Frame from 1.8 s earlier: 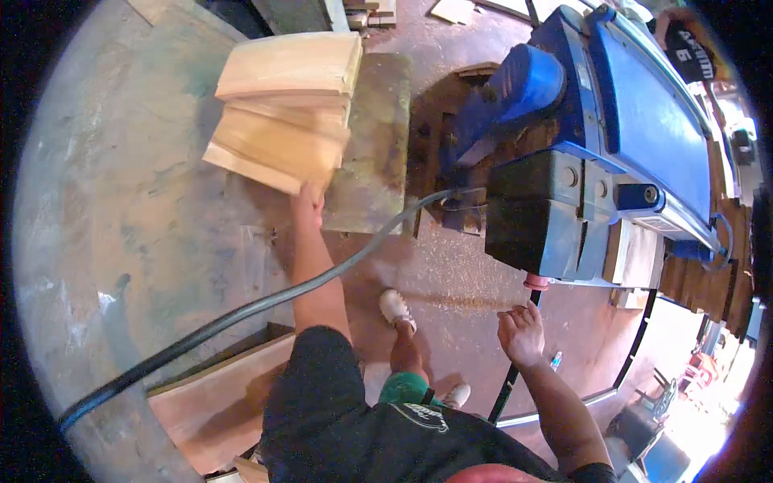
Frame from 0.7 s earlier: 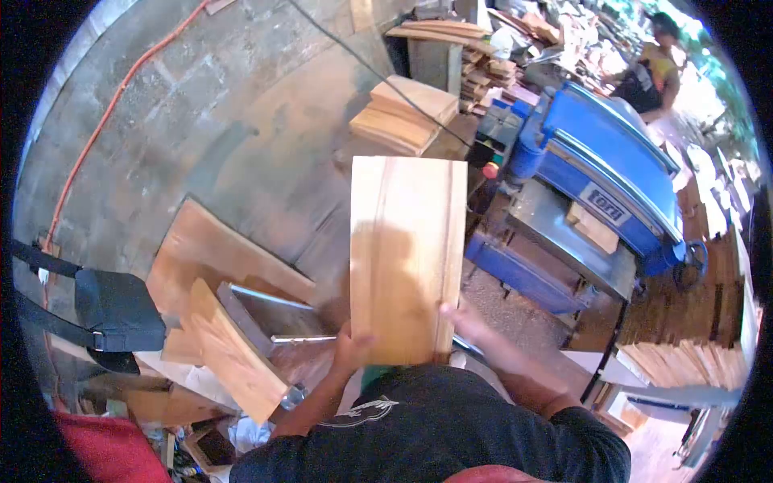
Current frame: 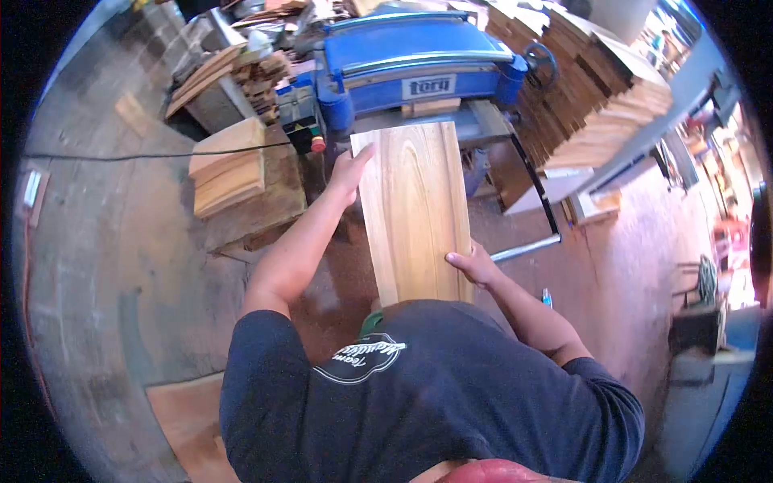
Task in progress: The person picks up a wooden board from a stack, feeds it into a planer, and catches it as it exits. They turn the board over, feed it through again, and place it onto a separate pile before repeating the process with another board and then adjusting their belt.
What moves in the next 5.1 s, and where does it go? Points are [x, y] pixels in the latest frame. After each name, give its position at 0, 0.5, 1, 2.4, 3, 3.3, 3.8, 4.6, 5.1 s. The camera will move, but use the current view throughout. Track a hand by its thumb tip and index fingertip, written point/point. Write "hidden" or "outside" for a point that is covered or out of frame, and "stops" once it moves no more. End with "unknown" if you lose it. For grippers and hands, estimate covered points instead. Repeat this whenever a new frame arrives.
light wooden board: [414, 215] [401, 183] [438, 161] [445, 153] [455, 153] [468, 150] [456, 162] [454, 158] [503, 167]
left hand: [372, 148]/[376, 147] [352, 139]/[364, 137] [373, 100]/[390, 93] unknown
right hand: [448, 256]/[448, 239] [441, 240]/[451, 220] [512, 197]/[509, 173] [462, 236]/[445, 194] [475, 240]/[463, 204] [500, 240]/[480, 197] [482, 250]/[466, 209] [493, 227]/[480, 193] [520, 221]/[513, 209]

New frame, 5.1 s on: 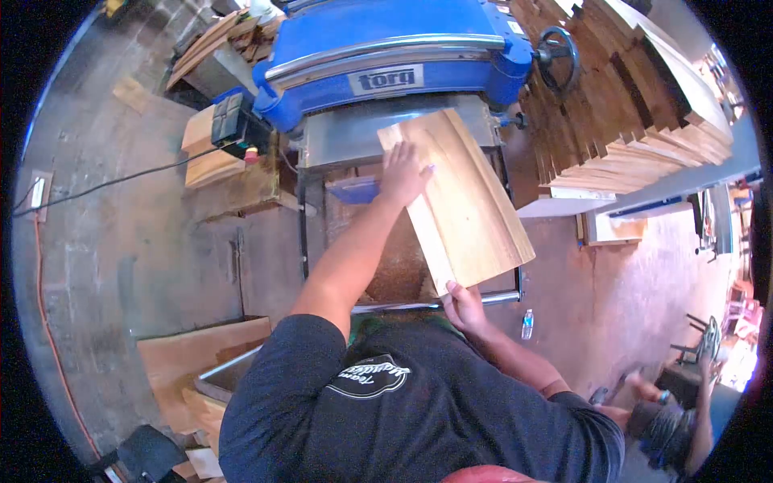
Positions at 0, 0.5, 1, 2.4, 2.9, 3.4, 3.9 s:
light wooden board: [459, 199] [451, 203] [449, 202] [396, 142] [391, 140] [373, 123] [373, 123]
left hand: [429, 164]/[412, 140] [430, 245]/[430, 214] [414, 196]/[402, 164] [370, 186]/[371, 197] [369, 184]/[364, 199] [260, 259]/[262, 258] [254, 291]/[256, 296]
right hand: [446, 284]/[450, 261] [461, 271]/[442, 261] [448, 279]/[432, 268] [413, 201]/[399, 176] [417, 184]/[394, 157] [298, 258]/[288, 239] [242, 249]/[239, 236]

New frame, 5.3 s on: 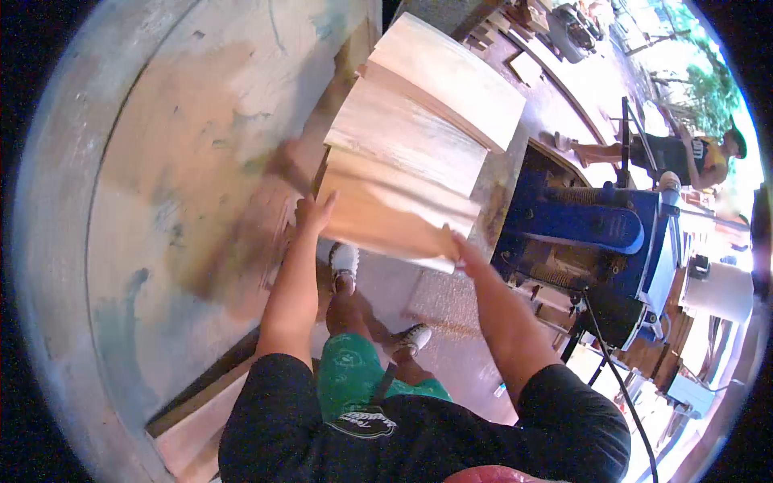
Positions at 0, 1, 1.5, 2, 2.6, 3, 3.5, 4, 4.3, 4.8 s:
wooden board with dark streaks: [394, 210] [510, 415] [562, 421] [589, 382] [586, 377] [580, 385] [596, 391] [586, 393] [578, 385] [571, 384]
left hand: [335, 192]/[309, 192] [444, 425]/[433, 400] [562, 416]/[564, 406] [575, 400]/[575, 385] [567, 400]/[571, 384] [592, 379]/[605, 362] [581, 419]/[591, 406] [576, 406]/[570, 399] [569, 402]/[562, 393] [592, 361]/[584, 354]
right hand: [453, 234]/[451, 235] [548, 434]/[554, 417] [559, 443]/[557, 432] [574, 413]/[572, 404] [565, 413]/[560, 407] [562, 421]/[559, 415] [574, 422]/[575, 412] [563, 435]/[575, 429] [552, 426]/[568, 417] [558, 430]/[568, 422]

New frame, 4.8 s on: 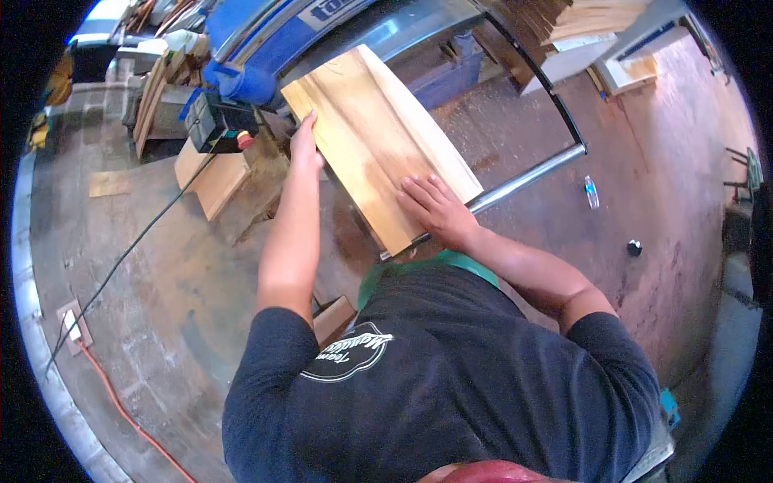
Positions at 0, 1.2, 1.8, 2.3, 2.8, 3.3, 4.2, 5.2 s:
wooden board with dark streaks: [379, 142] [404, 100] [373, 61] [367, 58] [355, 52] [355, 52] hidden hidden
pale wooden board: [222, 184] [222, 184] [222, 184] [222, 184] [222, 184] [222, 184] [218, 185] [226, 273]
left hand: [318, 113]/[328, 115] [443, 175]/[426, 142] [390, 98]/[384, 88] [377, 85]/[373, 81] [293, 229]/[291, 227] [318, 302]/[321, 304] [214, 225]/[214, 225] [230, 297]/[234, 291]
right hand: [421, 220]/[403, 195] [443, 177]/[425, 163] [398, 102]/[391, 103] [407, 152]/[405, 160] [339, 200]/[340, 205] [251, 242]/[257, 239] [241, 170]/[247, 155] [244, 260]/[258, 249]

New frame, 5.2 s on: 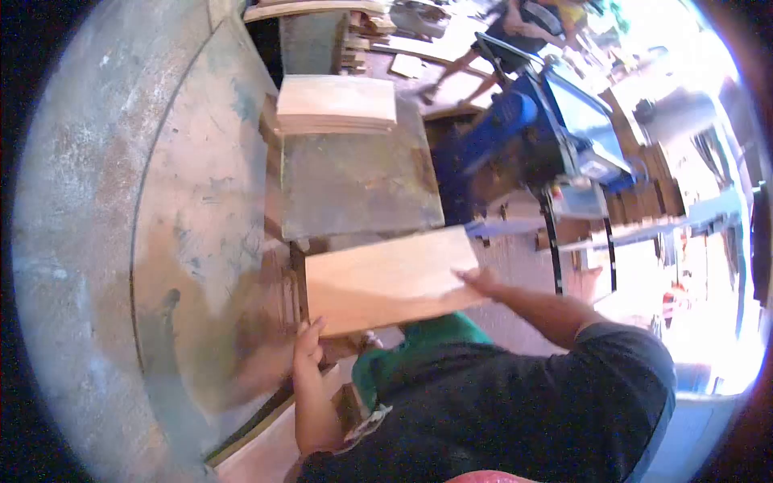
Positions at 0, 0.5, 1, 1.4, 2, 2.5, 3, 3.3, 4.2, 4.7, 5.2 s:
pale wooden board: [393, 281] [470, 268] [558, 261] [619, 261] [615, 250] [577, 239] [572, 237] [572, 238] [572, 233] [576, 236] [564, 227]
left hand: [323, 317]/[322, 311] [355, 309]/[346, 292] [512, 275]/[499, 260] [573, 242]/[566, 229] [615, 254]/[605, 254] [597, 258]/[585, 260] [592, 257]/[581, 259] [593, 257]/[582, 259] [598, 260]/[585, 262] [602, 261]/[590, 263] [590, 255]/[578, 258]
right hand: [454, 281]/[461, 277] [560, 278]/[546, 272] [617, 298]/[606, 280] [648, 306]/[647, 292] [624, 291]/[626, 282] [576, 371]/[567, 370] [578, 362]/[566, 366] [600, 346]/[590, 353] [616, 351]/[613, 344] [615, 350]/[612, 343] [613, 359]/[604, 359]

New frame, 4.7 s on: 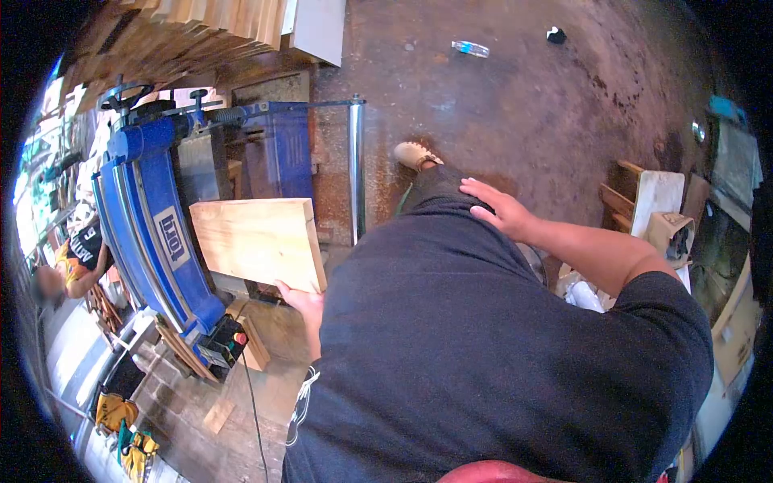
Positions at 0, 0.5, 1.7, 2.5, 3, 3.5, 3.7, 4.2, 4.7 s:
right hand: [473, 212]/[463, 188] [496, 214]/[494, 199] [492, 207]/[478, 173] [487, 209]/[473, 175] [485, 196]/[491, 200] [475, 217]/[473, 191] [469, 211]/[469, 190] [453, 224]/[465, 188] [459, 221]/[453, 184]

